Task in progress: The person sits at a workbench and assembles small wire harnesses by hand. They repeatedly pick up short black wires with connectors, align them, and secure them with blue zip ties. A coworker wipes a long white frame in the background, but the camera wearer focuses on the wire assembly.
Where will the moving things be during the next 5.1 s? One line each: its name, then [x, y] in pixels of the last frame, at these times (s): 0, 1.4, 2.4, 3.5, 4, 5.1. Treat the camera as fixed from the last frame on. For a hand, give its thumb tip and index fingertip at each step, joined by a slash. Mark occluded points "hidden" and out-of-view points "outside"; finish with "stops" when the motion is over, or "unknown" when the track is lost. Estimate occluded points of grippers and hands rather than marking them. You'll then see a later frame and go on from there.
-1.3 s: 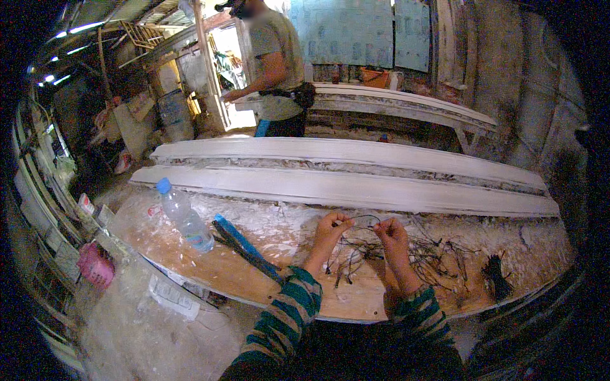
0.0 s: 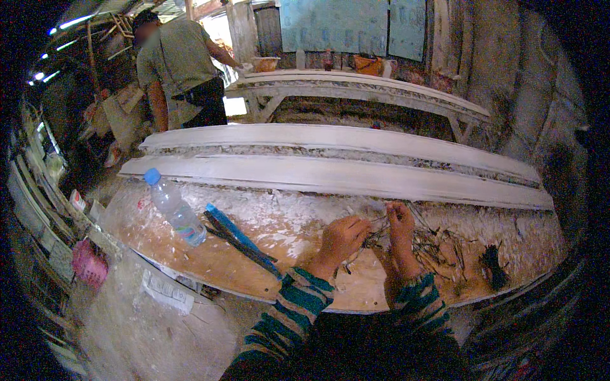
thin black wire: [378, 218] [338, 218] [364, 216] hidden hidden hidden
blue plastic strip: [240, 237] [240, 237] [240, 237] [240, 237] [241, 238] [361, 219]
left hand: [370, 229]/[367, 226] [322, 205]/[319, 205] [344, 215]/[344, 210] [248, 240]/[248, 233] [242, 228]/[230, 216] [359, 216]/[360, 208]
right hand: [389, 207]/[388, 206] [349, 235]/[354, 235] [381, 216]/[384, 218] [377, 214]/[379, 217] [372, 220]/[377, 216] [367, 220]/[368, 215]

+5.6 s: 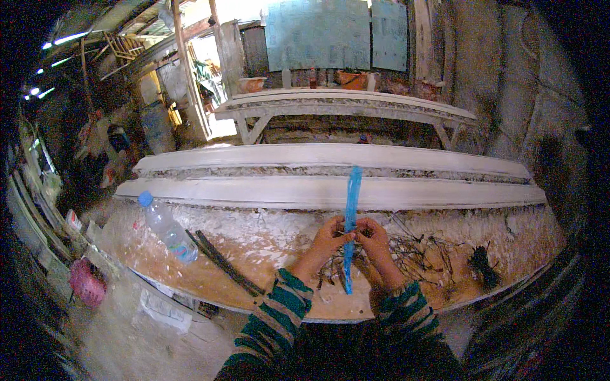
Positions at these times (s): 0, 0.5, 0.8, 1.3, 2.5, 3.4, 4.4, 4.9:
left hand: [353, 232]/[352, 223] [346, 229]/[344, 229] [343, 226]/[342, 227] [348, 231]/[345, 234] stops

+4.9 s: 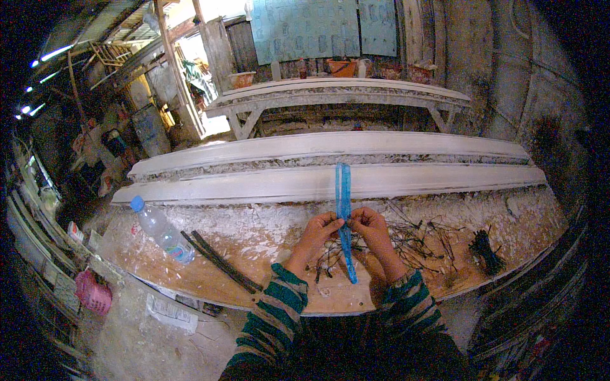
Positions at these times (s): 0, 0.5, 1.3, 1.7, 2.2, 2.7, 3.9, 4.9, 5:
blue plastic strip: [344, 222] [343, 221] [344, 217] [343, 214] [344, 211] [343, 212] [342, 223] [332, 221] [330, 219]
left hand: [343, 221]/[344, 222] [341, 219]/[342, 222] [345, 223]/[343, 222] [344, 224]/[343, 224] [343, 227]/[342, 223] [343, 227]/[346, 222] [342, 223]/[344, 222] [326, 220]/[330, 219] [320, 218]/[325, 217]

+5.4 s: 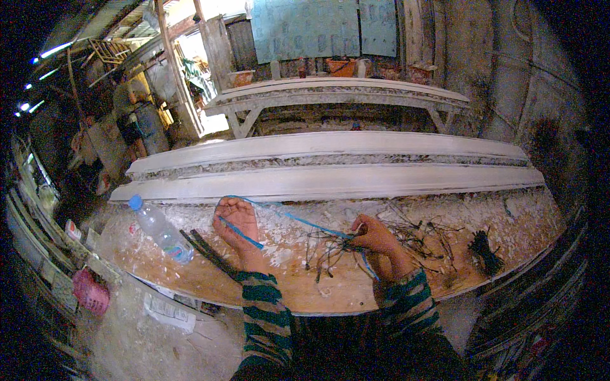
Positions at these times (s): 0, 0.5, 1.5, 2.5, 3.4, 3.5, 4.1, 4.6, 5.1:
blue plastic strip: [250, 201] [263, 199] [347, 217] [345, 215] [348, 211] [347, 211] [345, 221] [346, 227] [329, 210]
left hand: [216, 215]/[220, 213] [264, 199]/[265, 201] [343, 228]/[344, 220] [343, 228]/[342, 228] [346, 227]/[349, 222] [345, 226]/[349, 223] [343, 225]/[347, 224] [342, 225]/[341, 226] [317, 214]/[313, 215]
right hand: [352, 244]/[354, 230] [352, 232]/[356, 223] [351, 225]/[349, 227] [347, 231]/[349, 230] [350, 228]/[353, 225] [350, 228]/[352, 226] [350, 226]/[350, 228] [351, 225]/[350, 226] [390, 210]/[386, 207]

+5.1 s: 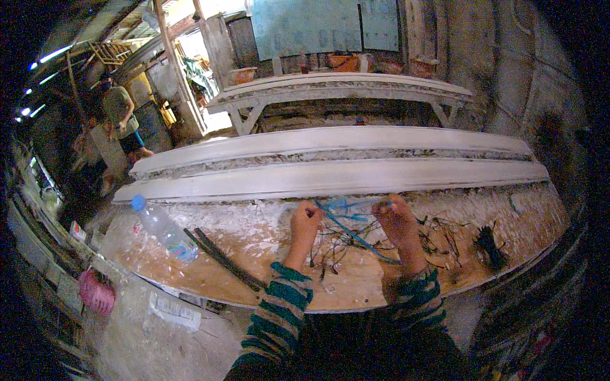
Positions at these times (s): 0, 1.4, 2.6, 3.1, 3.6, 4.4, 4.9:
blue plastic strip: [333, 206] [344, 218] [346, 218] [346, 218] [349, 212] [337, 197] [347, 195]
thin blue plastic strand: [358, 211] [342, 240] stops
left hand: [320, 210]/[317, 211] [350, 223]/[353, 219] [352, 227]/[348, 220] [353, 227]/[345, 223] [336, 219]/[329, 216] [298, 198]/[297, 195] [303, 200]/[303, 196]
right hand: [394, 206]/[391, 203] [358, 220]/[368, 194] [356, 221]/[369, 192] [356, 222]/[364, 188] [374, 209]/[371, 198] [379, 199]/[374, 198] [398, 192]/[394, 189]

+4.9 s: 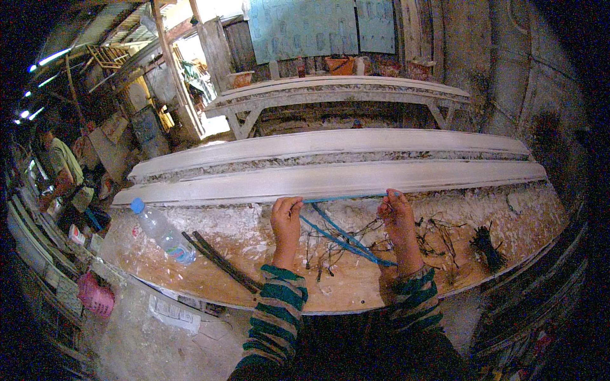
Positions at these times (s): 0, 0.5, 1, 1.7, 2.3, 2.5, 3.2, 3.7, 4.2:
blue plastic strip: [343, 197] [339, 197] [341, 196] [343, 177] [332, 205] [330, 206] [333, 205] [323, 202] [317, 201]
left hand: [300, 203]/[299, 199] [295, 203]/[294, 199] [295, 205]/[293, 202] [324, 212]/[323, 213] [338, 217]/[338, 219] [338, 217]/[339, 219] [343, 222]/[345, 218] [338, 215]/[340, 220] [331, 211]/[334, 215]
right hand: [394, 193]/[389, 191] [400, 194]/[395, 191] [396, 195]/[396, 188] [370, 206]/[369, 199] [351, 222]/[352, 219] [350, 223]/[351, 220] [351, 225]/[351, 224] [347, 225]/[348, 223] [348, 225]/[345, 219]

